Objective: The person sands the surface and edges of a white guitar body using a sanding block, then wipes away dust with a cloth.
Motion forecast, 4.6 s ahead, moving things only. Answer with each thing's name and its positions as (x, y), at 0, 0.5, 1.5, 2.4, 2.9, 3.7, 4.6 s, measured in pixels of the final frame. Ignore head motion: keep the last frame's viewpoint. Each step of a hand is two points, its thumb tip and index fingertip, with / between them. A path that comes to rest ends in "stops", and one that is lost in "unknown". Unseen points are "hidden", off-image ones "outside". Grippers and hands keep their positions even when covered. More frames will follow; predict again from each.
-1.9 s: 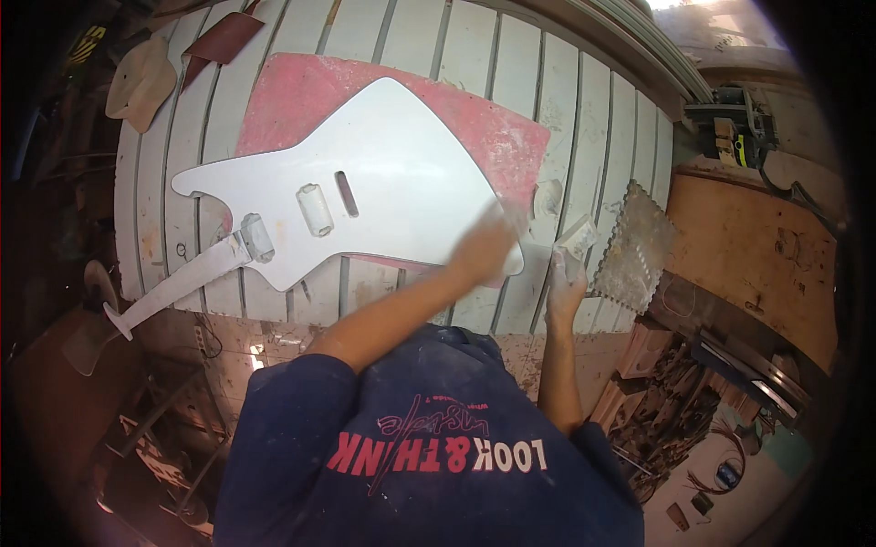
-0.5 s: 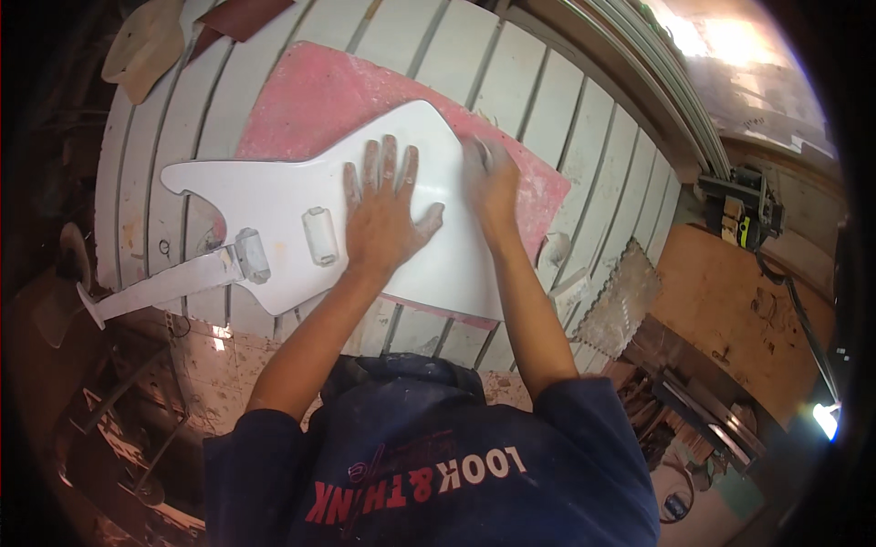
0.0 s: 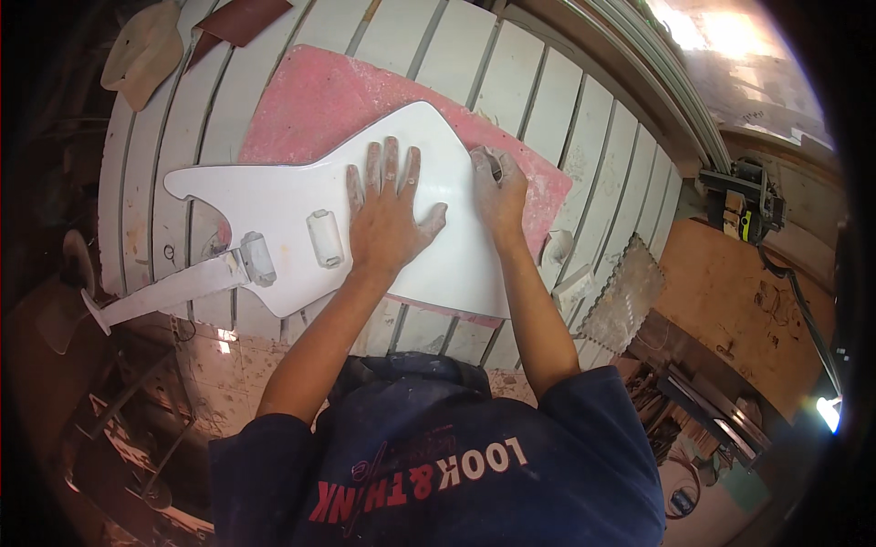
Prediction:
small dusty sandpaper piece: (490, 164) (470, 129) (464, 123) (451, 109) (460, 118) (472, 144) (548, 322)
right hand: (478, 153)/(477, 151) (459, 127)/(468, 128) (454, 119)/(461, 115) (439, 105)/(448, 105) (442, 105)/(450, 107) (460, 139)/(472, 146) (548, 313)/(545, 312)

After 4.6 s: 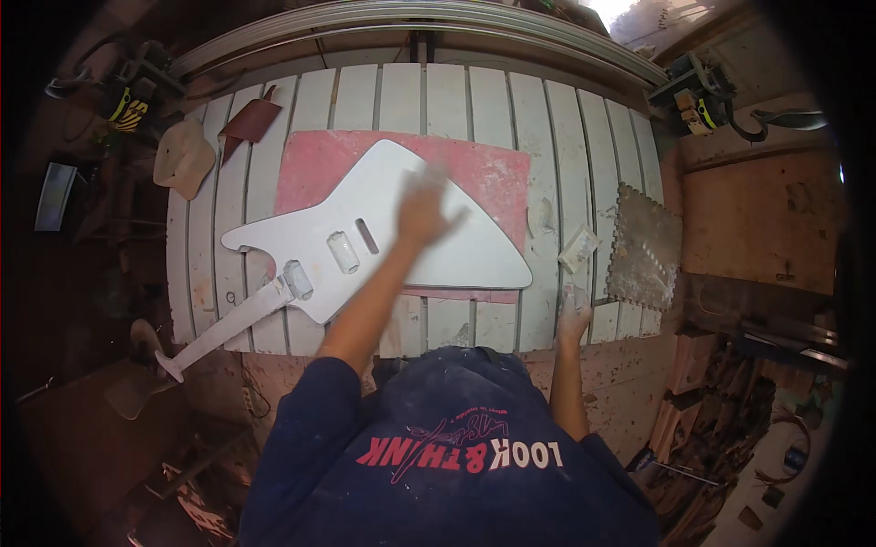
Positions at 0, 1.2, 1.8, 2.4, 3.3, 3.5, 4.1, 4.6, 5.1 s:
pale sanding block: (579, 249) (579, 249) (579, 249) (574, 248) (458, 299) (456, 300) (435, 314) (446, 249) (467, 263)
small dusty sandpaper piece: (574, 297) (577, 308) (481, 290) (426, 300) (445, 290) (444, 290) (429, 308) (444, 249) (468, 262)
left hand: (464, 214)/(443, 172) (502, 292)/(498, 248) (486, 295)/(485, 287) (426, 302)/(420, 300) (440, 297)/(446, 273) (438, 302)/(445, 275) (419, 309)/(411, 288) (313, 264)/(285, 237) (321, 268)/(286, 227)
right hand: (569, 288)/(568, 289) (572, 298)/(569, 297) (483, 304)/(482, 279) (577, 250)/(578, 230) (453, 313)/(470, 275) (450, 315)/(467, 281) (420, 320)/(433, 280) (447, 252)/(460, 227) (448, 258)/(462, 257)

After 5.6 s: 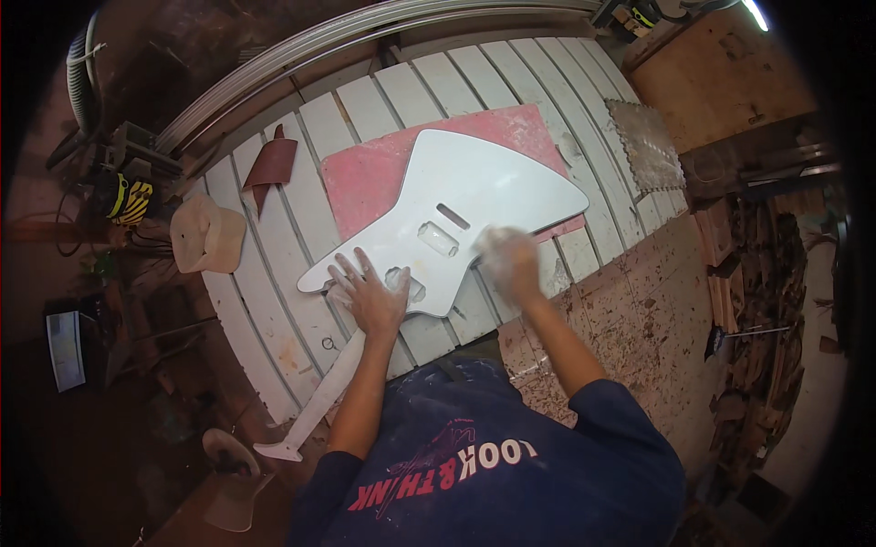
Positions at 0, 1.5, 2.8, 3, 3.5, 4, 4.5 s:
pale sanding block: (493, 248) (482, 199) (429, 151) (392, 210) (414, 198) (432, 192) (388, 261)
small dusty sandpaper piece: (490, 248) (480, 205) (439, 155) (404, 213) (427, 199) (446, 191) (401, 261)
right hand: (498, 240)/(504, 221) (481, 201)/(497, 184) (427, 161)/(432, 144) (413, 200)/(414, 185) (426, 197)/(432, 186) (427, 205)/(433, 193) (409, 255)/(406, 240)

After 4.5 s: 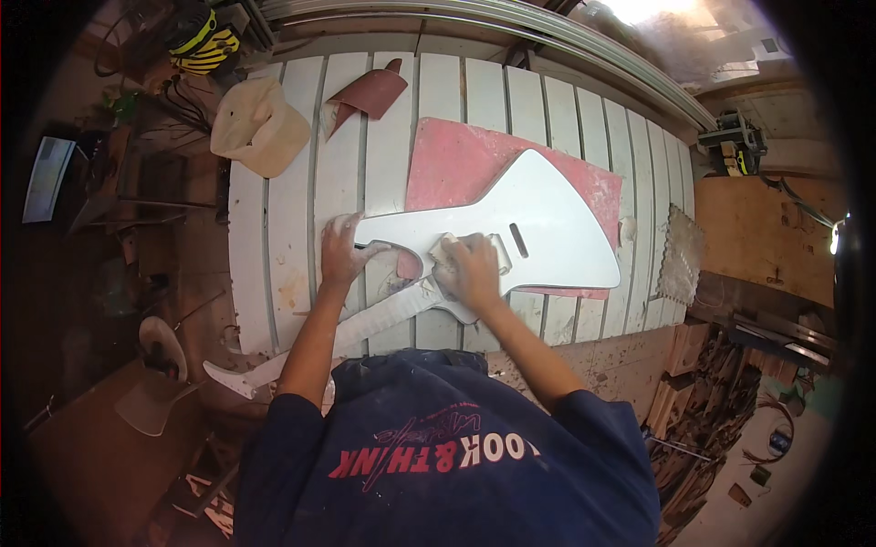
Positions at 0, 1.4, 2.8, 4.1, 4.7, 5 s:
pale sanding block: (450, 253) (502, 222) (435, 245) (437, 248) (535, 200) (560, 187)
small dusty sandpaper piece: (448, 253) (500, 222) (433, 246) (434, 249) (532, 199) (558, 187)
right hand: (457, 250)/(463, 237) (486, 229)/(502, 216) (429, 257)/(425, 240) (431, 254)/(433, 236) (518, 206)/(527, 197) (538, 191)/(548, 188)

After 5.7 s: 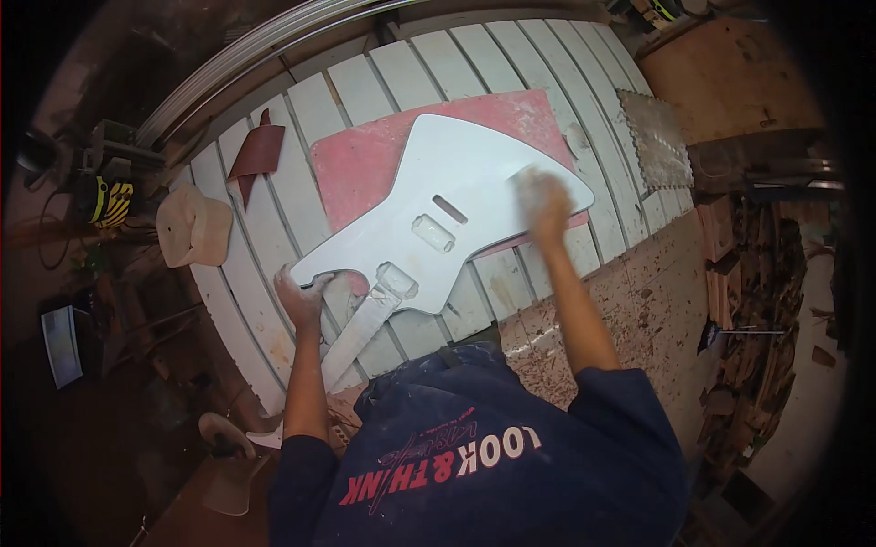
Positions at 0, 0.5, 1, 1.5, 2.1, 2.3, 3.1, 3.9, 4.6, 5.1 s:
pale sanding block: (530, 187) (527, 182) (610, 205) (598, 216) stops
small dusty sandpaper piece: (527, 187) (525, 182) (609, 205) (597, 216) stops
left hand: (331, 275)/(292, 265) (321, 267)/(290, 257) (341, 247)/(288, 249) (578, 222)/(559, 179) (469, 176)/(415, 159) (570, 216)/(544, 171) (568, 202)/(545, 161) (574, 204)/(553, 163) (462, 164)/(419, 146) (428, 176)/(380, 161)
right hand: (526, 178)/(537, 178) (512, 182)/(524, 173) (601, 198)/(617, 194) (590, 214)/(609, 212) stops

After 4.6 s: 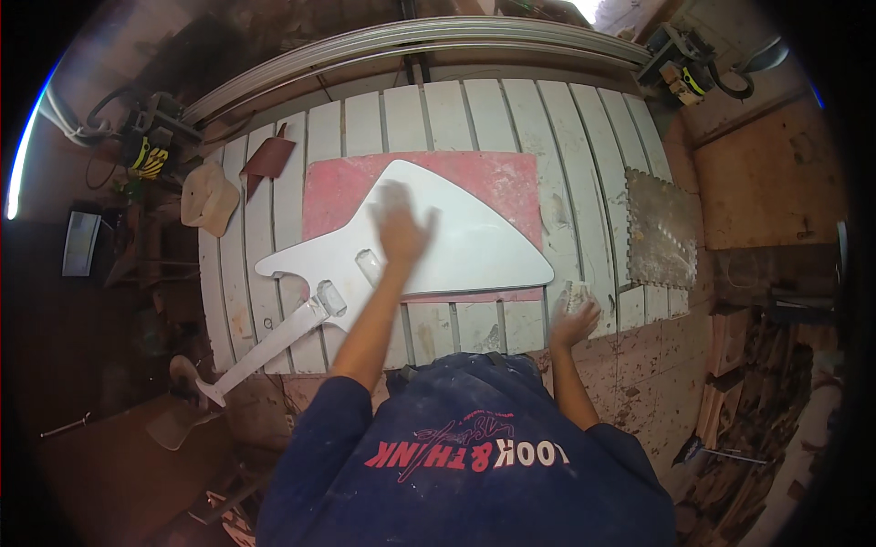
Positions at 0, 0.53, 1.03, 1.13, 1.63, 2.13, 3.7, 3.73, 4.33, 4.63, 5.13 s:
left hand: (433, 213)/(398, 187) (400, 216)/(364, 193) (500, 294)/(481, 248) (500, 303)/(484, 256) (422, 301)/(376, 275) (497, 306)/(492, 260) (364, 344)/(338, 319) (360, 346)/(334, 322) (354, 311)/(314, 291) (385, 307)/(336, 289) (351, 319)/(324, 298)

